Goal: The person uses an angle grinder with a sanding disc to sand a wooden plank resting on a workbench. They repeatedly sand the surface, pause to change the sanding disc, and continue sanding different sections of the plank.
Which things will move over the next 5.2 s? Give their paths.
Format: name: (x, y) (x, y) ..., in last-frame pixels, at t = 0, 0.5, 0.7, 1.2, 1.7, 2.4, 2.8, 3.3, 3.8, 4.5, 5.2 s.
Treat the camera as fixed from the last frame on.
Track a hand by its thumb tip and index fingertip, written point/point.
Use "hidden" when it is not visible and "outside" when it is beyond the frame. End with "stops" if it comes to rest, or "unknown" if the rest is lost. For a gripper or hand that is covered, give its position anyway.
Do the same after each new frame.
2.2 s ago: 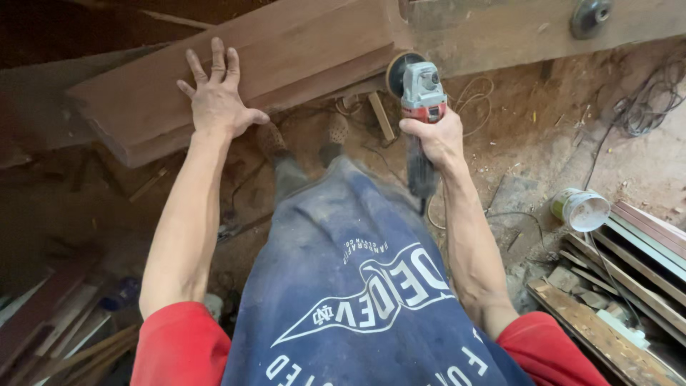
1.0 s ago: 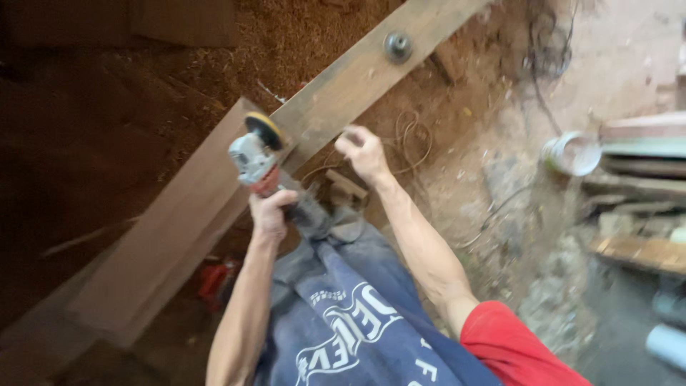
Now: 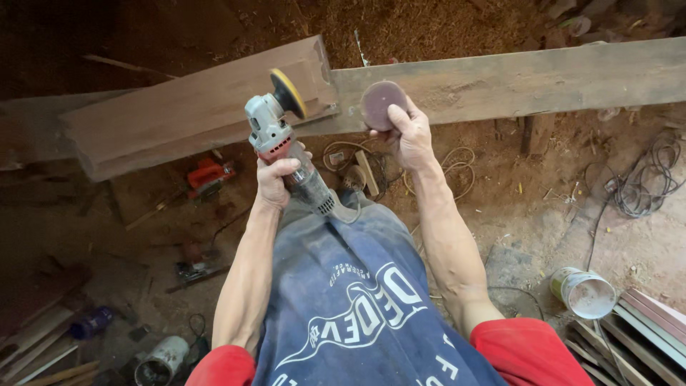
grey and red angle grinder: (284, 155) (271, 157) (263, 150) (281, 130) (238, 145) (243, 155) (255, 155) (253, 157) (250, 159) (266, 161) (331, 159)
yellow-rimmed sanding disc pad: (287, 93) (283, 97) (274, 86) (301, 82) (256, 87) (276, 105) (294, 109) (290, 111) (288, 114) (311, 124) (377, 138)
dark grey sanding pad with purple disc: (383, 105) (377, 98) (369, 102) stops
left hand: (294, 165)/(294, 138) (277, 168)/(282, 141) (271, 161)/(278, 132) (303, 140)/(256, 90) (258, 145)/(205, 91) (266, 158)/(223, 102) (276, 159)/(242, 104) (275, 161)/(240, 107) (271, 165)/(238, 110) (287, 168)/(265, 114) (346, 169)/(343, 115)
right hand: (393, 106)/(385, 89) (385, 96)/(394, 100) (362, 117)/(377, 109) (281, 192)/(311, 141) (308, 132)/(320, 101) (322, 135)/(308, 131) (343, 132)/(327, 130) (337, 119)/(320, 118) (317, 115)/(309, 104) (296, 148)/(316, 92) (355, 198)/(366, 172)

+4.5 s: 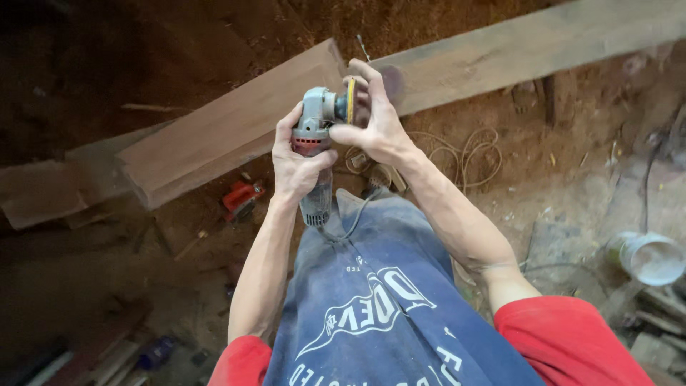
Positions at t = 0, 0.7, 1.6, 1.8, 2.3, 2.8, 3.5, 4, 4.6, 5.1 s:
grey and red angle grinder: (312, 150) (373, 138) (416, 123) (415, 119) (422, 118) (423, 115) (418, 118) (415, 119) (413, 119) (344, 144)
yellow-rimmed sanding disc pad: (352, 103) (440, 106) (489, 85) (490, 80) (495, 76) (496, 71) (478, 78) (490, 72) (470, 85) (516, 67)
left hand: (334, 154)/(304, 105) (390, 145)/(377, 93) (434, 129)/(421, 79) (435, 126)/(420, 78) (441, 122)/(424, 75) (441, 117)/(430, 69) (434, 121)/(420, 75) (432, 122)/(413, 77) (429, 123)/(411, 78) (362, 142)/(326, 109)
right hand: (341, 129)/(352, 71) (404, 171)/(412, 143) (462, 116)/(468, 98) (463, 116)/(468, 97) (472, 106)/(486, 80) (466, 110)/(486, 75) (464, 104)/(478, 79) (458, 107)/(470, 82) (463, 92)/(473, 72) (399, 109)/(415, 74)

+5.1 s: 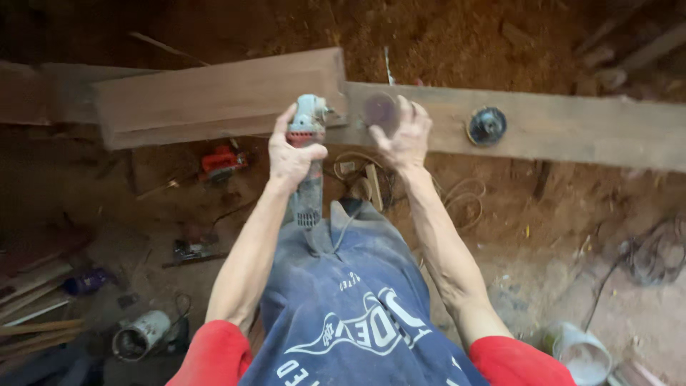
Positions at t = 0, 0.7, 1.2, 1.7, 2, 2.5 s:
grey and red angle grinder: (307, 148) (260, 143) (255, 148) (252, 149) (248, 147) (228, 154)
dark grey sanding pad with purple disc: (381, 112) (281, 102) (267, 108) (261, 111) (256, 111) (210, 115)
left hand: (324, 153)/(300, 108) (280, 148)/(244, 103) (272, 149)/(236, 104) (271, 152)/(234, 105) (266, 153)/(227, 110) (250, 156)/(204, 120)
right hand: (378, 132)/(403, 103) (312, 97)/(319, 90) (307, 107)/(305, 89) (299, 105)/(300, 93) (303, 115)/(303, 100) (319, 112)/(283, 121)

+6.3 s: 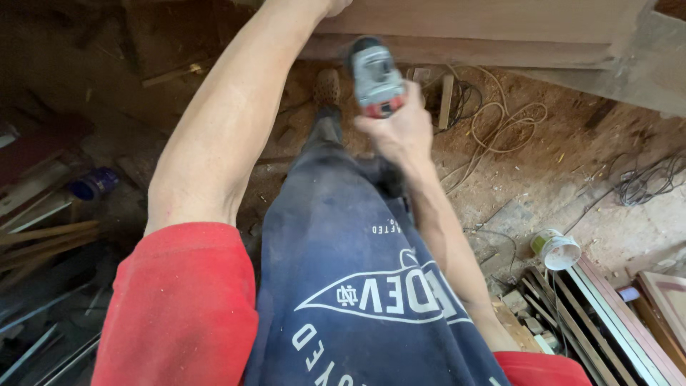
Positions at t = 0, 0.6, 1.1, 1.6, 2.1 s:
grey and red angle grinder: (383, 107) (301, 100) (413, 107) (544, 106) (525, 107)
reddish-brown wooden plank: hidden hidden (433, 18) (386, 3) outside
dark grey sanding pad with purple disc: (364, 48) (383, 49) (399, 50) (549, 48) (533, 47)
right hand: (357, 124)/(396, 86) (274, 115)/(315, 69) (387, 117)/(430, 81) (516, 106)/(553, 91) (504, 119)/(548, 85)

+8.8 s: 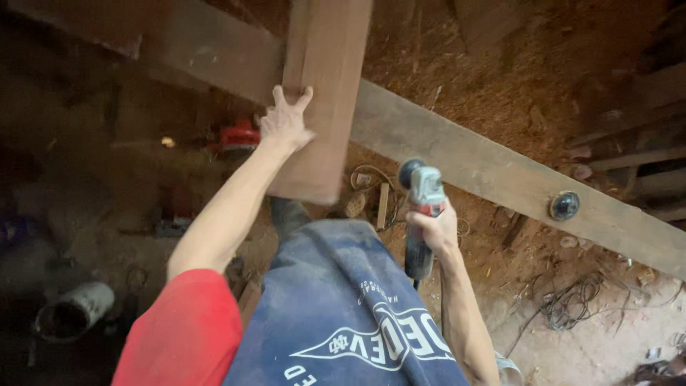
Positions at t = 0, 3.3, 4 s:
grey and red angle grinder: (426, 212) (351, 194) (451, 204)
reddish-brown wooden plank: (319, 91) hidden (363, 128)
dark grey sanding pad with purple disc: (411, 173) (346, 152) (447, 166)
right hand: (409, 215)/(417, 199) (333, 201)/(362, 175) (436, 213)/(457, 191)

